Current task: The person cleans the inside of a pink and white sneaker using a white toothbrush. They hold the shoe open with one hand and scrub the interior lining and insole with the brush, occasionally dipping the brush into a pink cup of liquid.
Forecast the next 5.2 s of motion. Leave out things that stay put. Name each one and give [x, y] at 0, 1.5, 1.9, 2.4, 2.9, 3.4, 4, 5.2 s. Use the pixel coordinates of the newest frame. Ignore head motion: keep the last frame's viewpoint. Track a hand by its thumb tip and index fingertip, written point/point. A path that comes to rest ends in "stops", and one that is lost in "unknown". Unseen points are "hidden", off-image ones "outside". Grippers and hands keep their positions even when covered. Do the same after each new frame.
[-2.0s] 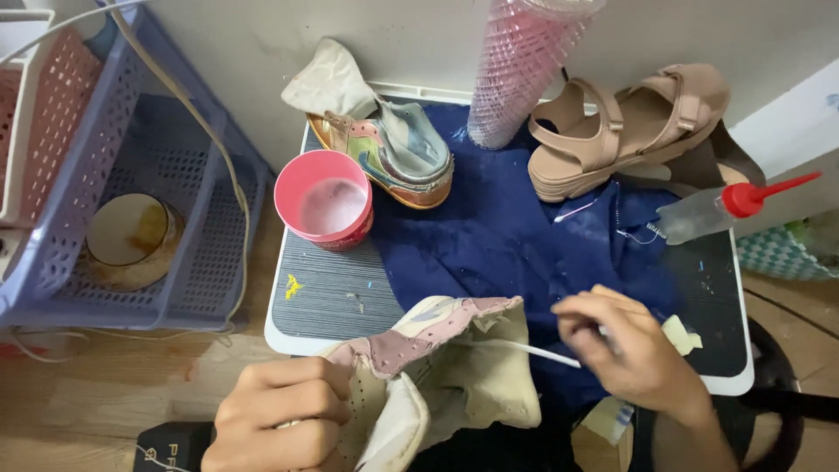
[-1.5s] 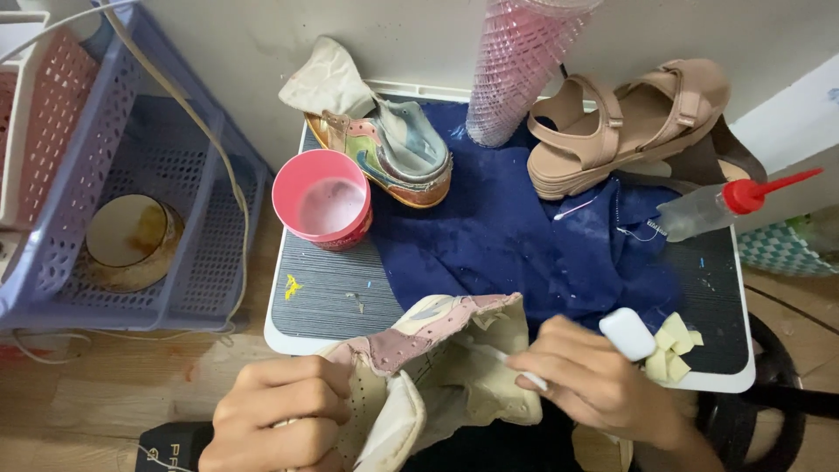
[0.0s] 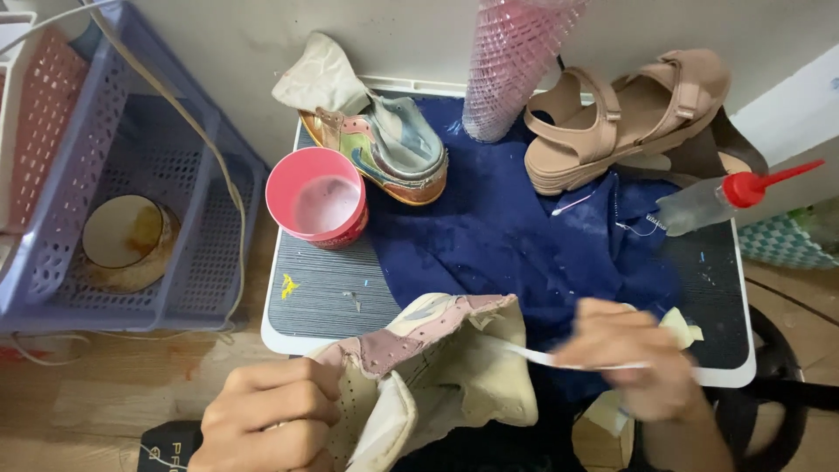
white toothbrush: [557, 361] [526, 351] [563, 353] [546, 351] [531, 347] [528, 340] stops
right hand: [621, 371]/[568, 370] [557, 363]/[533, 356] [620, 370]/[584, 370] [598, 378]/[566, 368] [582, 373]/[551, 358] [574, 352]/[544, 347] [561, 354]/[535, 346] [567, 357]/[538, 349]

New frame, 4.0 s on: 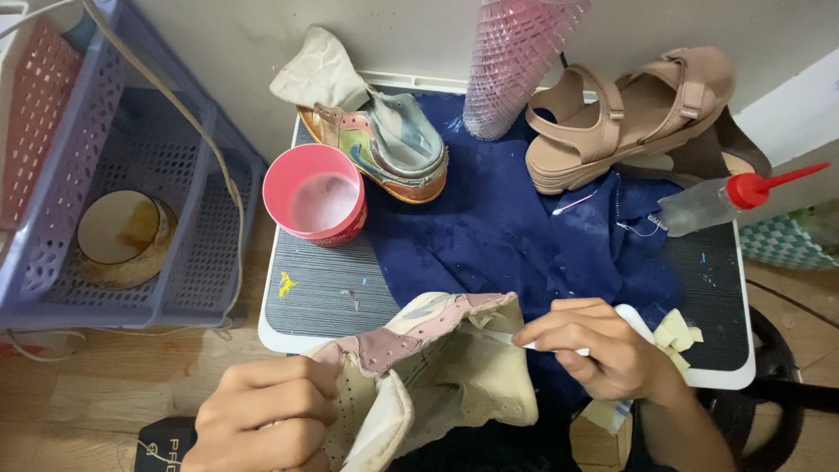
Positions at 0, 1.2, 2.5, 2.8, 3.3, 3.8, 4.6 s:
white toothbrush: [522, 342] [523, 344] [528, 347] [541, 349] [528, 351] [510, 357] [514, 354]
left hand: [343, 414]/[302, 443] [341, 415]/[302, 445] [343, 413]/[299, 445] [343, 408]/[299, 445] [341, 417]/[303, 442] [343, 411]/[302, 447] [330, 416]/[289, 455]
right hand: [562, 357]/[535, 347] [567, 360]/[539, 350] [576, 365]/[543, 355] [593, 366]/[557, 361] [573, 367]/[549, 365] [545, 376]/[525, 370] [552, 368]/[531, 361]

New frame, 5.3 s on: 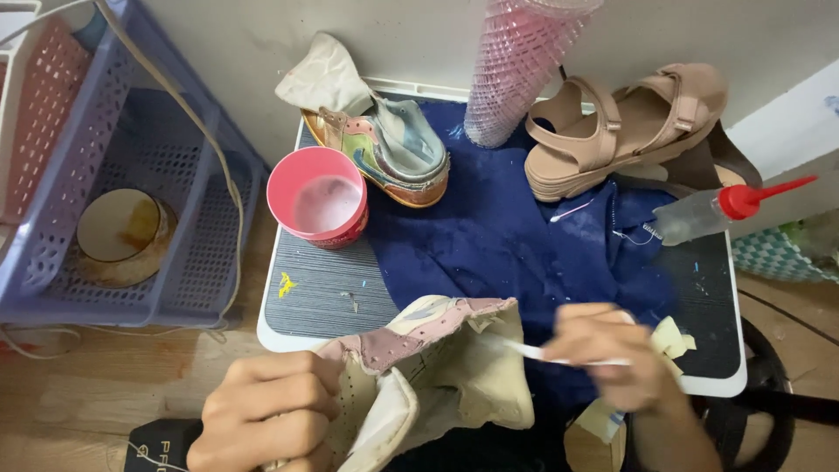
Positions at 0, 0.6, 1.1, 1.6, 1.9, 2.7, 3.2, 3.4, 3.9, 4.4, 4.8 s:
white toothbrush: [547, 355] [537, 358] [542, 375] [544, 364] [520, 354] [493, 339] [494, 338] [495, 335] [491, 337] [487, 341] [512, 337]
left hand: [338, 412]/[296, 451] [345, 411]/[290, 452] [346, 407]/[290, 450] [345, 416]/[302, 448] [350, 412]/[311, 433] [345, 423]/[296, 448] stops
right hand: [603, 372]/[565, 367] [578, 369]/[545, 367] [591, 396]/[557, 395] [595, 382]/[560, 364] [570, 387]/[546, 375] [492, 385]/[516, 376] [486, 381]/[524, 385] [488, 374]/[519, 378] [492, 372]/[514, 369] [494, 361]/[505, 367] [510, 392]/[537, 369]

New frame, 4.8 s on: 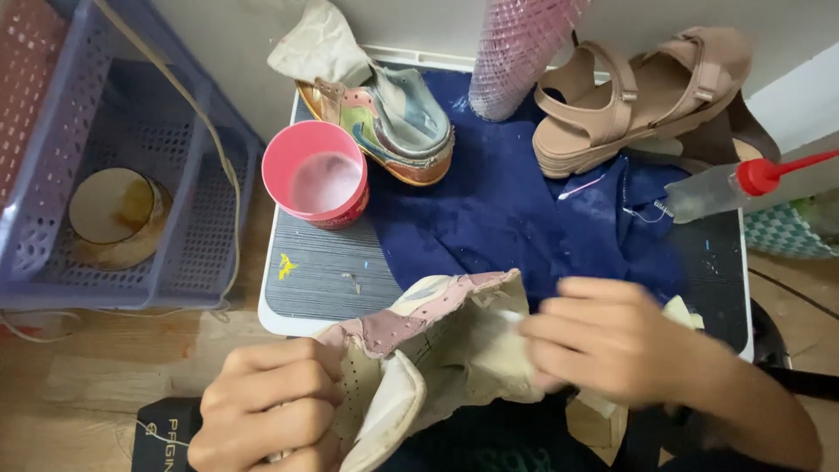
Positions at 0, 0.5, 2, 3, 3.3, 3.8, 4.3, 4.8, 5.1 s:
white toothbrush: [522, 321] [517, 332] [523, 366] [511, 384] [503, 384] [531, 387] [542, 383] [548, 390] [550, 386]
left hand: [347, 404]/[299, 442] [340, 406]/[297, 450] [345, 400]/[300, 450] [341, 425]/[311, 448] [347, 409]/[303, 449] [350, 404]/[301, 447] [342, 425]/[321, 438] [349, 416]/[314, 438] [339, 427]/[311, 440]
right hand: [520, 378]/[547, 354] [532, 335]/[526, 345] [547, 387]/[519, 365] [556, 408]/[525, 389] [555, 404]/[542, 399] [585, 404]/[547, 391] [602, 405]/[571, 390] [610, 414]/[578, 401] [611, 404]/[574, 397]

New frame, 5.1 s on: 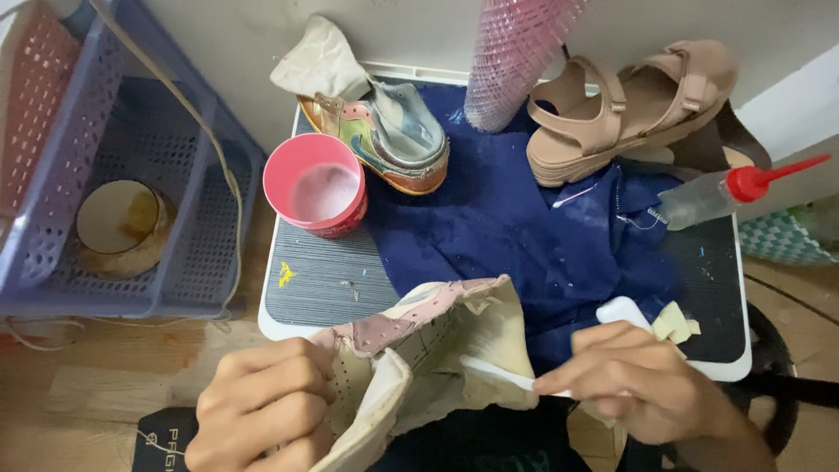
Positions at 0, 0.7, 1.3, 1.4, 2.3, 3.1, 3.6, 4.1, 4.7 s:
white toothbrush: [540, 387] [566, 390] [533, 375] [566, 387] [526, 348] [551, 350] [549, 350] [525, 352] [534, 343]
left hand: [330, 422]/[304, 437] [343, 408]/[311, 424] [339, 408]/[313, 433] [341, 398]/[309, 421] [348, 381]/[308, 416] [334, 409]/[309, 432] [334, 417]/[307, 435] [343, 398]/[304, 438] [336, 391]/[296, 440]
right hand: [598, 403]/[564, 398] [655, 428]/[606, 402] [602, 417]/[569, 393] [663, 429]/[606, 413] [566, 355]/[559, 361] [617, 355]/[589, 365] [606, 355]/[551, 358] [560, 356]/[541, 356] [566, 345]/[530, 342]

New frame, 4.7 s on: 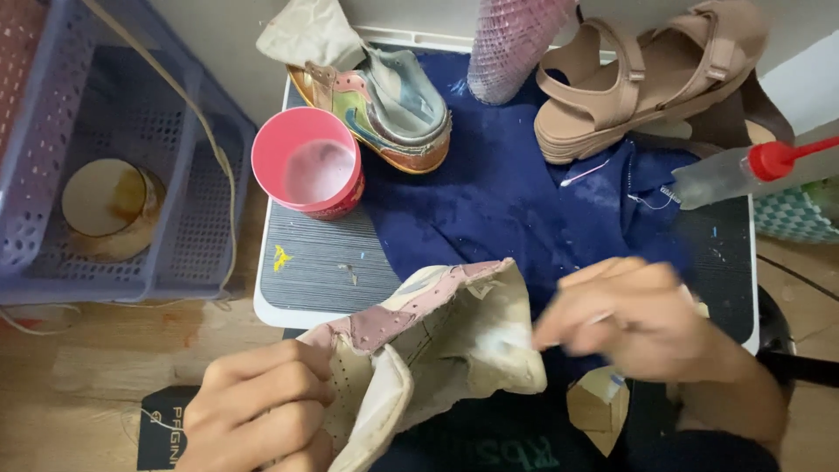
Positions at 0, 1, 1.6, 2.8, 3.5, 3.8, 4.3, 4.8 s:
white toothbrush: [544, 337] [566, 362] [541, 354] [551, 341] [513, 336] [537, 330] [525, 337] [517, 344]
left hand: [332, 391]/[292, 441] [333, 380]/[295, 435] [336, 371]/[303, 429] [348, 400]/[297, 446] [348, 400]/[317, 440] [350, 390]/[315, 421] [331, 373]/[299, 432] [332, 373]/[316, 416]
right hand: [580, 342]/[539, 335] [567, 365]/[532, 357] [594, 352]/[563, 352] [590, 321]/[561, 338] [530, 337]/[512, 338] [549, 344]/[532, 330] [537, 349]/[523, 338] [523, 351]/[521, 347]

